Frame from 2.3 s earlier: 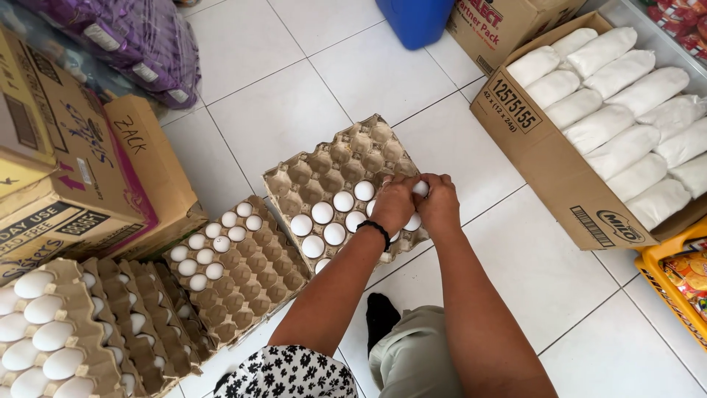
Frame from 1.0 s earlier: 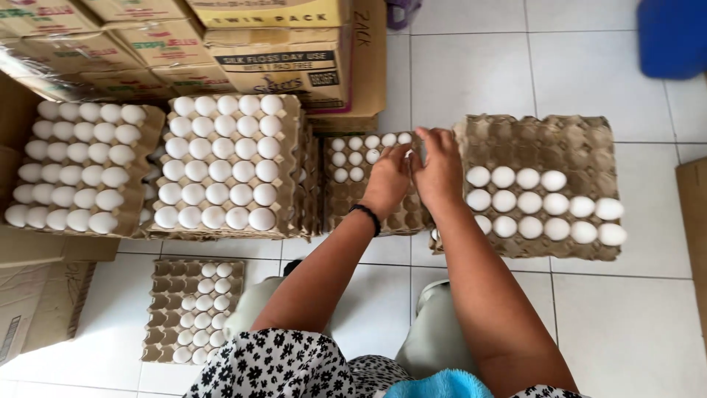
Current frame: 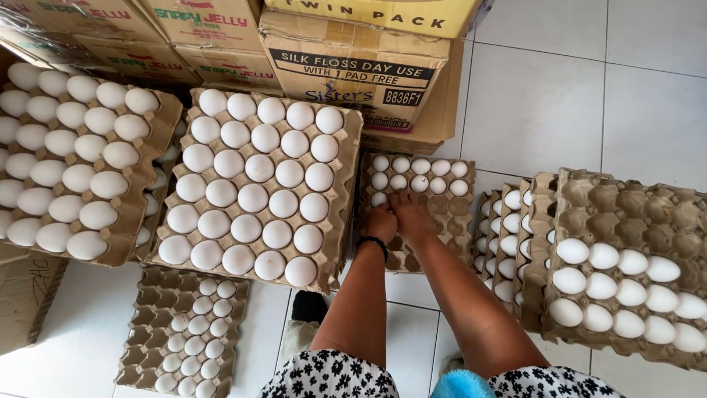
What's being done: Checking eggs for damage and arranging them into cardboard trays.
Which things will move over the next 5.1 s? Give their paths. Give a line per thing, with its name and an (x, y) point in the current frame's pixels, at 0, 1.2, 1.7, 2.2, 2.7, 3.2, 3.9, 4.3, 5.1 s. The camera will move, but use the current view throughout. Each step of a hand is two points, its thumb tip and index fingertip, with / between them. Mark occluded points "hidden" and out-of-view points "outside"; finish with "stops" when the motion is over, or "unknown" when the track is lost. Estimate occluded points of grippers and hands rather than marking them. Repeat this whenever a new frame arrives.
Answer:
white egg: hidden (449, 201) (525, 227) (536, 228) (575, 230) (577, 227) (576, 223) (569, 220) (588, 231)
left hand: (391, 213)/(395, 208) (428, 184)/(441, 178) (501, 225)/(515, 206) (518, 225)/(533, 214) (566, 238)/(571, 224) (572, 258)/(581, 234) (566, 259)/(573, 231) (567, 256)/(576, 232) (553, 234)/(558, 214)
right hand: (397, 216)/(390, 197) (443, 221)/(462, 191) (532, 264)/(565, 224) (552, 254)/(562, 218) (573, 246)/(600, 224) (582, 238)/(603, 228) (586, 230)/(600, 219) (580, 232)/(592, 219) (605, 236)/(623, 221)

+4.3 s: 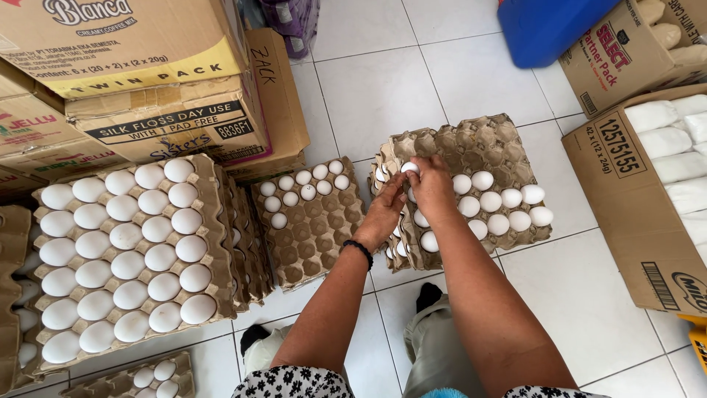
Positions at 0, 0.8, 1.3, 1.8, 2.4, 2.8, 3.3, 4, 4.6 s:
white egg: (278, 220) (278, 220) (278, 220) (274, 223) (269, 227) (284, 204) (326, 193) (383, 174) (447, 163)
left hand: (405, 195)/(406, 175) (387, 183)/(387, 167) (316, 207)/(320, 199) (273, 234)/(279, 232) (277, 235)/(273, 226) (279, 211)/(276, 202) (307, 199)/(305, 186) (368, 181)/(370, 165) (432, 186)/(435, 165)
right hand: (409, 173)/(413, 161) (410, 167)/(414, 152) (318, 205)/(315, 197) (279, 245)/(263, 222) (275, 237)/(258, 221) (274, 214)/(268, 198) (320, 214)/(323, 186) (384, 183)/(386, 162) (445, 172)/(452, 150)

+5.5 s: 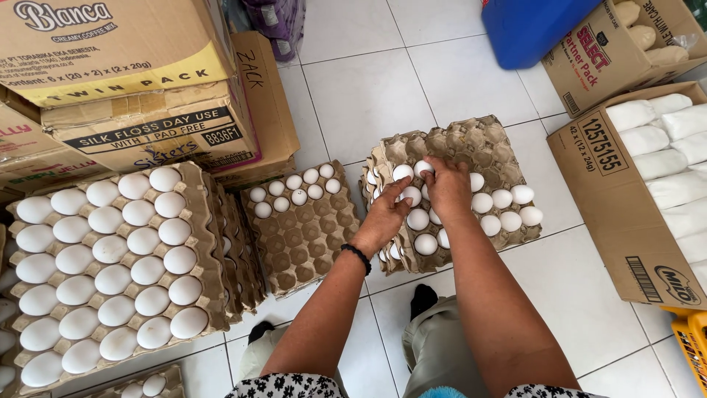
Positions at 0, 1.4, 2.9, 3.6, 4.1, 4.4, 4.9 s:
white egg: (333, 186) (333, 186) (332, 178) (320, 191) (336, 165) (361, 174) (378, 173)
left hand: (412, 200)/(411, 178) (330, 191)/(330, 182) (315, 200)/(317, 199) (309, 195)/(318, 193) (316, 170)/(322, 160) (336, 177)/(344, 164) (358, 176)/(365, 161)
right hand: (424, 174)/(427, 159) (333, 192)/(329, 184) (326, 184)/(331, 172) (311, 198)/(307, 188) (325, 185)/(320, 161) (355, 197)/(359, 161) (374, 188)/(381, 158)

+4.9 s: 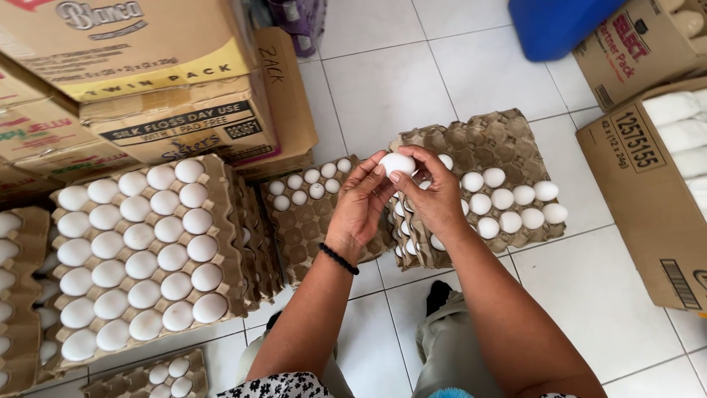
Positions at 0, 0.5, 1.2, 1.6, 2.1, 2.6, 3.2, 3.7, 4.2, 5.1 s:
white egg: (397, 166) (439, 165) (463, 155) (464, 156) (463, 155) (465, 154) (465, 154) (481, 143) (456, 155) (464, 154)
left hand: (377, 168)/(384, 153) (422, 166)/(421, 159) (442, 172)/(447, 163) (437, 173)/(442, 164) (437, 175)/(442, 166) (436, 173)/(440, 163) (436, 172)/(441, 163) (448, 179)/(451, 164) (445, 179)/(446, 163) (421, 178)/(423, 162)
right hand: (393, 179)/(401, 150) (433, 172)/(442, 148) (457, 160)/(468, 144) (461, 159)/(469, 145) (461, 158)/(469, 144) (464, 161)/(472, 144) (461, 162)/(476, 148) (470, 146)/(488, 132) (460, 161)/(453, 146) (464, 160)/(469, 143)

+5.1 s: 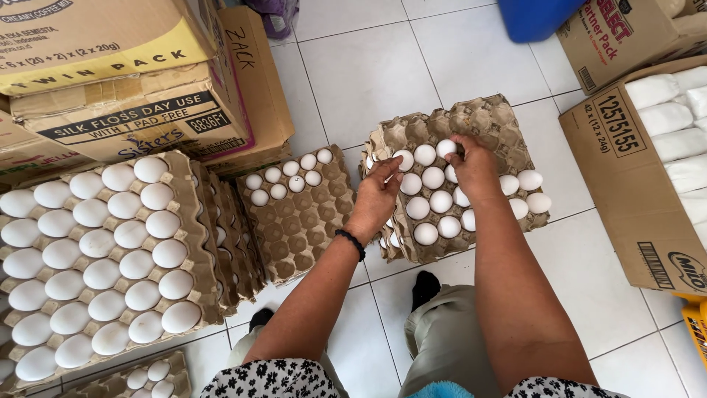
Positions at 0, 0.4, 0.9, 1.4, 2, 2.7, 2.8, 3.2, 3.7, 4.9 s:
white egg: (313, 178) (313, 178) (313, 178) (313, 178) (304, 183) (306, 181) (305, 177) (323, 156) (341, 169) (460, 160)
left hand: (400, 176)/(402, 158) (387, 175)/(390, 158) (375, 170)/(375, 159) (312, 181)/(314, 173) (300, 189)/(302, 183) (298, 184)/(302, 179) (295, 177)/(302, 171) (301, 152)/(309, 143) (312, 173)/(320, 153) (451, 165)/(451, 154)
right hand: (445, 156)/(451, 137) (446, 153)/(455, 139) (405, 147)/(410, 128) (320, 181)/(310, 166) (300, 191)/(299, 178) (304, 188)/(301, 170) (304, 185)/(300, 166) (315, 175)/(317, 153) (337, 198)/(345, 166) (464, 160)/(462, 147)

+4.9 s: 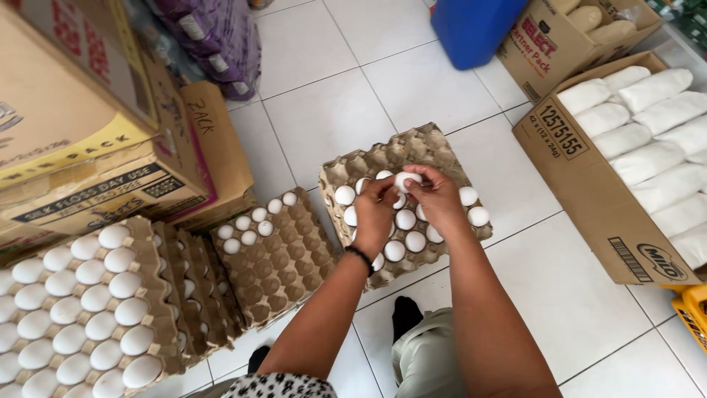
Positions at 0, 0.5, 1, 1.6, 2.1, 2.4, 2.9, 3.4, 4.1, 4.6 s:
white egg: (408, 181) (440, 184) (434, 181) (434, 183) (432, 182) (436, 179) (432, 166) (431, 179) stops
left hand: (396, 188)/(395, 178) (434, 190)/(437, 178) (425, 198)/(433, 190) (423, 197)/(428, 176) (419, 198)/(428, 175) (418, 193)/(427, 171) (438, 174)/(433, 154) (431, 185)/(440, 172) (430, 183)/(440, 171) (383, 198)/(383, 186)
right hand: (407, 182)/(405, 170) (440, 189)/(444, 171) (437, 186)/(441, 168) (437, 190)/(441, 168) (440, 190)/(445, 166) (437, 189)/(441, 169) (446, 163)/(445, 159) (452, 170)/(449, 162) (464, 162)/(462, 153) (432, 174)/(434, 158)

